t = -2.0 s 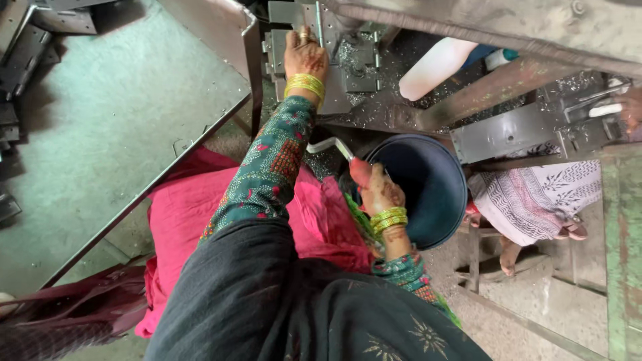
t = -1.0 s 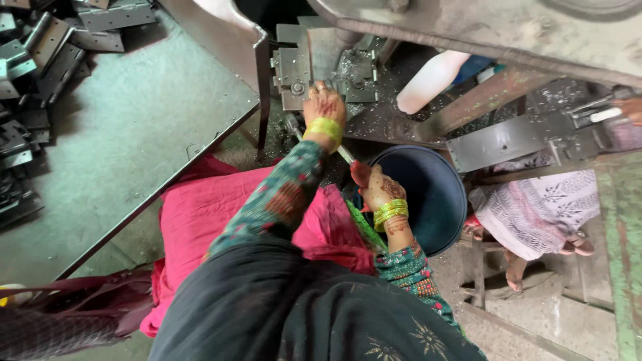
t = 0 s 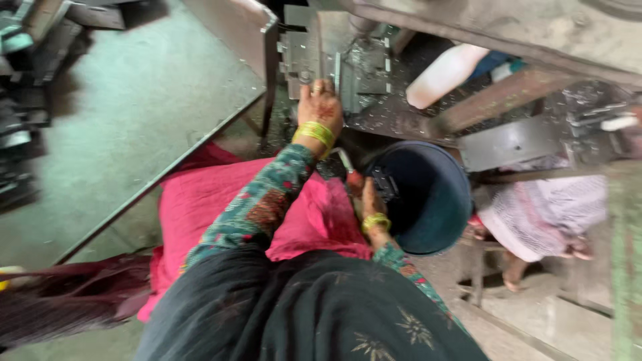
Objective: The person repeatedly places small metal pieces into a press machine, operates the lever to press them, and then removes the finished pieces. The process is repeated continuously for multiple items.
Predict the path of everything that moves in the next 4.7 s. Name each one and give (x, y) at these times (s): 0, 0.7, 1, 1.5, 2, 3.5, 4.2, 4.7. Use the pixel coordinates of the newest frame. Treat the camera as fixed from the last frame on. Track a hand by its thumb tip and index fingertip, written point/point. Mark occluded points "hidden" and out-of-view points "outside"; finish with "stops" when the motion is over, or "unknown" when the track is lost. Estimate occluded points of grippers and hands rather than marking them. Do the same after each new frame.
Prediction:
bent metal lever with red grip: (351, 173) (359, 167) (358, 170) (362, 166) (369, 170) (361, 162) (349, 172) (357, 169)
steel hinge: (336, 75) (336, 45) (335, 39) (331, 35) (331, 35) (331, 35) hidden hidden
steel hinge: hidden hidden hidden hidden outside (335, 73) (333, 60) (335, 42)
left hand: (330, 110)/(329, 100) (338, 78)/(334, 81) (329, 94)/(327, 86) (324, 80)/(326, 71) outside (332, 106)/(330, 101) (333, 94)/(328, 96) (334, 79)/(326, 88)
right hand: (354, 193)/(366, 175) (368, 193)/(377, 176) (365, 197)/(374, 181) (370, 193)/(378, 179) (368, 195)/(384, 180) (367, 189)/(382, 177) (353, 194)/(370, 177) (361, 198)/(379, 177)

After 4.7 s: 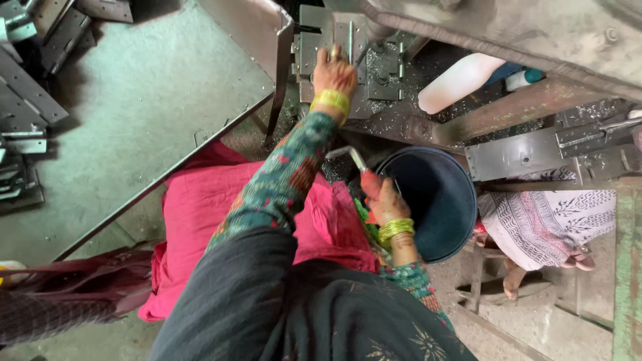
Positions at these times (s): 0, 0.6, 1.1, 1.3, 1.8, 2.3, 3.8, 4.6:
bent metal lever with red grip: (365, 173) (370, 163) (370, 163) (370, 163) (365, 173) (367, 163) (367, 160) (364, 166)
steel hinge: (349, 41) (349, 51) (356, 76) (346, 91) (362, 40) (343, 41) (345, 66) (347, 44)
left hand: (346, 80)/(338, 88) (340, 98)/(337, 98) (367, 100)/(363, 88) (343, 117)/(344, 93) (336, 100)/(334, 90) (324, 64)/(332, 24) (341, 102)/(339, 96) (343, 79)/(340, 79)
right hand: (368, 203)/(387, 182) (378, 187)/(392, 172) (373, 189)/(389, 174) (374, 188)/(391, 172) (370, 197)/(382, 182) (373, 191)/(388, 178) (370, 185)/(385, 170) (368, 196)/(383, 180)

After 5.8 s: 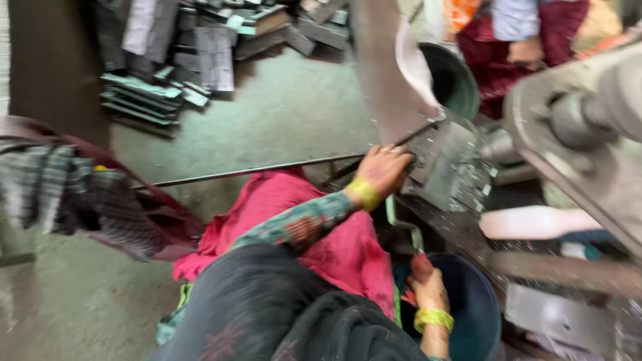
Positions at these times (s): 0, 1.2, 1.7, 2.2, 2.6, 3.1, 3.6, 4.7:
bent metal lever with red grip: (419, 254) (409, 255) (395, 254) (404, 253) (400, 256) (407, 252) (415, 251) (401, 256)
steel hinge: hidden (428, 182) (434, 172) (436, 166) (437, 158) (444, 140) (439, 154) (437, 173)
left hand: (402, 174)/(409, 162) (410, 202)/(417, 185) (421, 193)/(422, 188) (425, 186)/(423, 180) (421, 177)/(417, 178) (429, 160)/(423, 157) (419, 183)/(421, 173) (415, 205)/(417, 193)
right hand: (411, 279)/(424, 276) (400, 278)/(418, 271) (391, 276)/(415, 269) (398, 277)/(418, 271) (394, 279)/(412, 274) (402, 282)/(418, 277) (410, 277)/(423, 273) (396, 278)/(409, 272)

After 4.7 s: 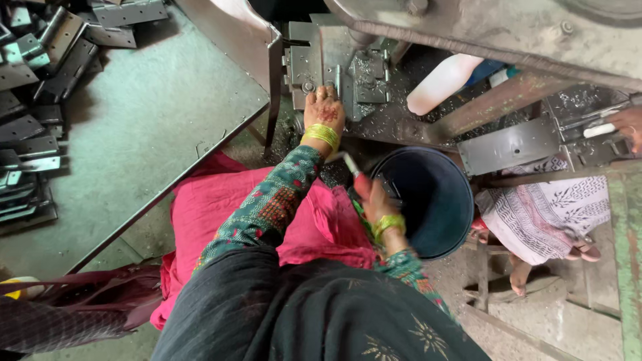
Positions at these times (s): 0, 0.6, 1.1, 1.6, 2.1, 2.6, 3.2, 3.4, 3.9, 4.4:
bent metal lever with red grip: (358, 176) (355, 178) (357, 179) (358, 180) (368, 161) (375, 153) (369, 154) (364, 153) stops
steel hinge: (337, 82) (334, 70) (337, 56) (332, 44) hidden hidden hidden hidden hidden hidden
steel hinge: hidden hidden hidden hidden (136, 10) (136, 7) (136, 41) (158, 92) (150, 118) (150, 118)
left hand: (336, 126)/(332, 113) (337, 98)/(331, 102) (334, 92)/(330, 97) (326, 86)/(327, 69) (292, 124)/(290, 118) (147, 41)/(137, 18) (144, 50)/(144, 50) (156, 94)/(161, 92) (309, 116)/(309, 101) (339, 115)/(339, 107)
right hand: (364, 197)/(373, 185) (362, 199)/(367, 185) (365, 198)/(375, 182) (363, 198)/(378, 179) (375, 185)/(382, 159) (383, 172)/(392, 153) (377, 170)/(386, 155) (370, 170)/(379, 150) (360, 171)/(373, 157) (365, 168)/(375, 156)

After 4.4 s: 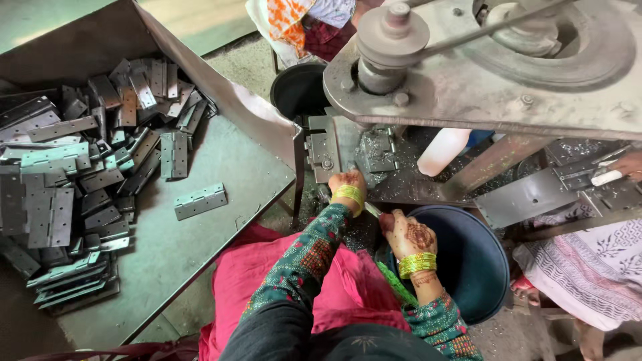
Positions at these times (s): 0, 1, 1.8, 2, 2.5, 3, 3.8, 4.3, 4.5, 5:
steel hinge: (201, 202) (208, 197) (221, 200) (219, 202) (222, 207) (220, 223) (212, 228) (196, 239) (203, 238) (192, 238)
left hand: (359, 186)/(358, 178) (206, 210)/(194, 199) (222, 215)/(201, 199) (227, 214)/(202, 189) (220, 210)/(206, 190) (218, 203)/(206, 194) (224, 249)/(225, 229) (209, 253)/(206, 235) (203, 246)/(201, 235) (188, 236)/(184, 227)
right hand: (387, 231)/(395, 220) (387, 229)/(398, 212) (396, 228)/(406, 208) (396, 236)/(409, 222) (394, 236)/(405, 228) (355, 211)/(372, 174) (358, 307)/(361, 292) (342, 307)/(346, 298) (336, 304)/(341, 295) (401, 240)/(411, 224)

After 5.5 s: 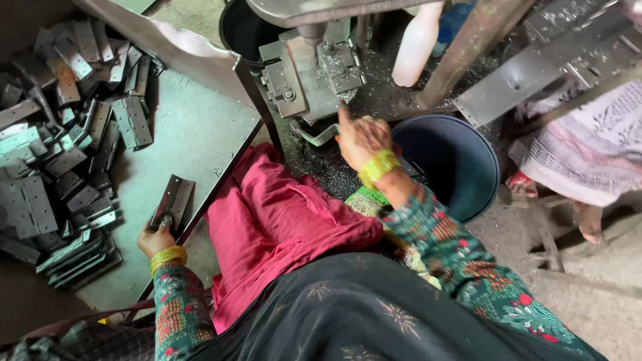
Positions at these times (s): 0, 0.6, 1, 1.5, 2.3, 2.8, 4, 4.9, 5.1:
bent metal lever with red grip: (333, 130) (326, 135) (356, 137) (363, 145) (369, 163) stops
steel hinge: (172, 205) (175, 206) (240, 151) (328, 100) (317, 86) (315, 80) (308, 60) (341, 61) (324, 81)
left hand: (167, 210)/(156, 204) (166, 211)/(158, 207) (216, 145)/(220, 135) (342, 136)/(340, 113) (326, 113)/(322, 113) (325, 112)/(320, 119) (319, 94)/(316, 86) (350, 94)/(350, 81) (328, 92)/(319, 87)
right hand: (346, 135)/(347, 102) (322, 109)/(331, 105) (357, 156)/(361, 134) (363, 160)/(369, 138) (381, 189)/(383, 172) (380, 191)/(385, 165) (384, 190)/(388, 166) (378, 182)/(382, 163) (379, 184)/(384, 158)

